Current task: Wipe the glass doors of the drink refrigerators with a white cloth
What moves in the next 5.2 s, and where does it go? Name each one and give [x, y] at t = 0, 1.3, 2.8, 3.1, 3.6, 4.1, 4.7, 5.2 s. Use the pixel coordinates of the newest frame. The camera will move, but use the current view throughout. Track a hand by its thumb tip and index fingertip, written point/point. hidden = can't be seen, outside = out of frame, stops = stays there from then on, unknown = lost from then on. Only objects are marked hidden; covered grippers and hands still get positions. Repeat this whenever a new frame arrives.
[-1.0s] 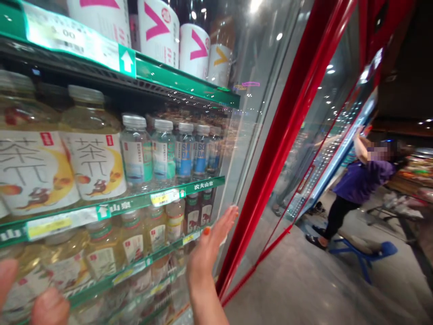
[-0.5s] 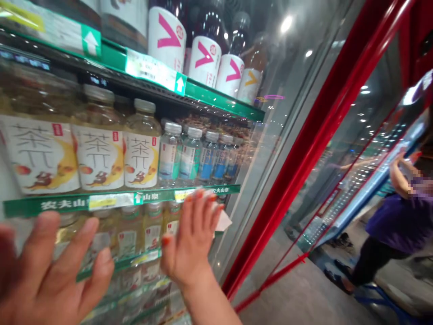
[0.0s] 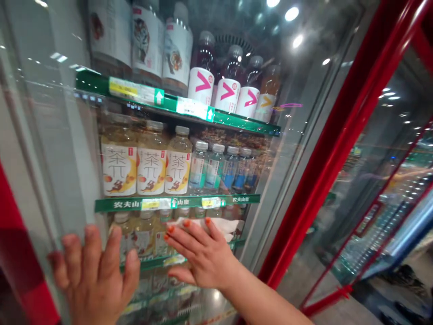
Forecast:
white cloth: [218, 228] [230, 190] [165, 248] [249, 217] [276, 233] [274, 237] [266, 211] [239, 231]
right hand: [186, 250]/[181, 220] [195, 211]/[204, 181] [118, 286]/[85, 275] [226, 218]/[238, 196] [247, 229]/[269, 214] [242, 231]/[264, 215] [235, 221]/[264, 197] [203, 244]/[224, 215]

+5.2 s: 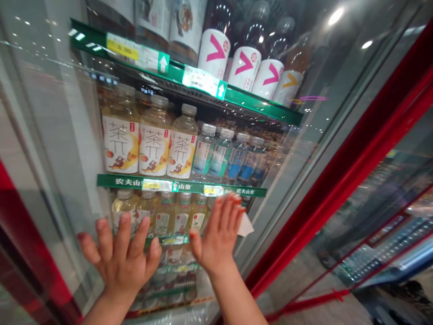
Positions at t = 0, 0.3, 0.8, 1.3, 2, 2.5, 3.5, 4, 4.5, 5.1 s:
white cloth: [241, 222] [269, 227] [276, 216] [264, 214] [234, 238] [233, 242] [269, 219] [285, 208] [256, 202] [210, 217]
left hand: [156, 236]/[148, 222] [156, 236]/[146, 223] [156, 237]/[147, 223] [156, 235]/[148, 222] [141, 242]/[117, 231] [141, 244]/[116, 231] [140, 243]/[120, 231] [175, 227]/[177, 208] [173, 227]/[175, 208] [150, 243]/[134, 229]
right hand: [201, 230]/[226, 203] [242, 220]/[266, 204] [249, 214]/[281, 197] [225, 213]/[252, 189] [201, 240]/[209, 221] [206, 235]/[223, 216] [235, 213]/[262, 191] [244, 209]/[271, 187] [216, 213]/[235, 184] [178, 232]/[171, 208]

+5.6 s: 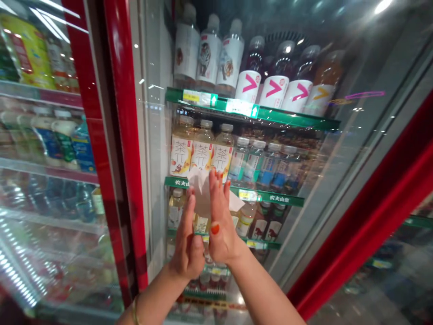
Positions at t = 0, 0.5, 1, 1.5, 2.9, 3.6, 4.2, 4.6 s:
white cloth: [206, 191] [212, 186] [233, 216] [208, 189] hidden [231, 231] [214, 238] [250, 239]
left hand: [199, 235]/[193, 200] [219, 201]/[200, 183] [235, 223]/[235, 196] [219, 199]/[227, 166] unknown
right hand: [198, 220]/[205, 183] [285, 216]/[306, 200] [275, 218]/[300, 198] [284, 219]/[303, 201] [281, 219]/[307, 203] [284, 219]/[306, 202] [284, 219]/[305, 202] [288, 220]/[310, 203]

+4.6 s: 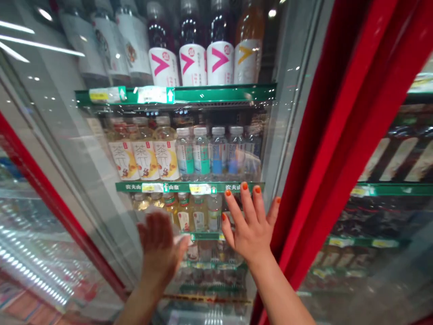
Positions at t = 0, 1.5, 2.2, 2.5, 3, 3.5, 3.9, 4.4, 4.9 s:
white cloth: [177, 237] [122, 168] [170, 214] [183, 226] [190, 237] [191, 231] [191, 226] [170, 244] [198, 234]
left hand: [187, 226]/[165, 208] [168, 196]/[122, 166] [147, 226]/[109, 216] [196, 238]/[176, 218] [206, 242]/[190, 223] [179, 225]/[157, 210] [203, 231]/[187, 211] [173, 227]/[147, 213] [196, 245]/[205, 230]
right hand: [224, 211]/[227, 191] [230, 221]/[235, 203] [227, 215]/[233, 196] [228, 216]/[232, 196] [228, 218]/[232, 198] [231, 223]/[233, 202] [231, 224]/[232, 202] [231, 225]/[233, 203] [236, 229]/[238, 209]

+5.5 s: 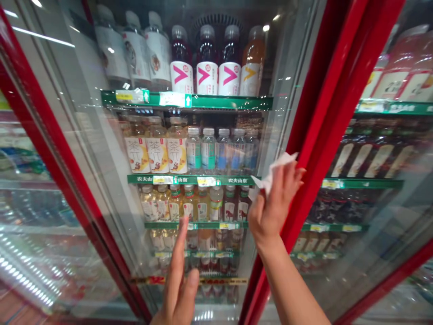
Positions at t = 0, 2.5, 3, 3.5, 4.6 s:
white cloth: [274, 176] [177, 275] outside [10, 185] hidden
right hand: [247, 194]/[264, 170] [182, 264]/[165, 268] outside outside unknown

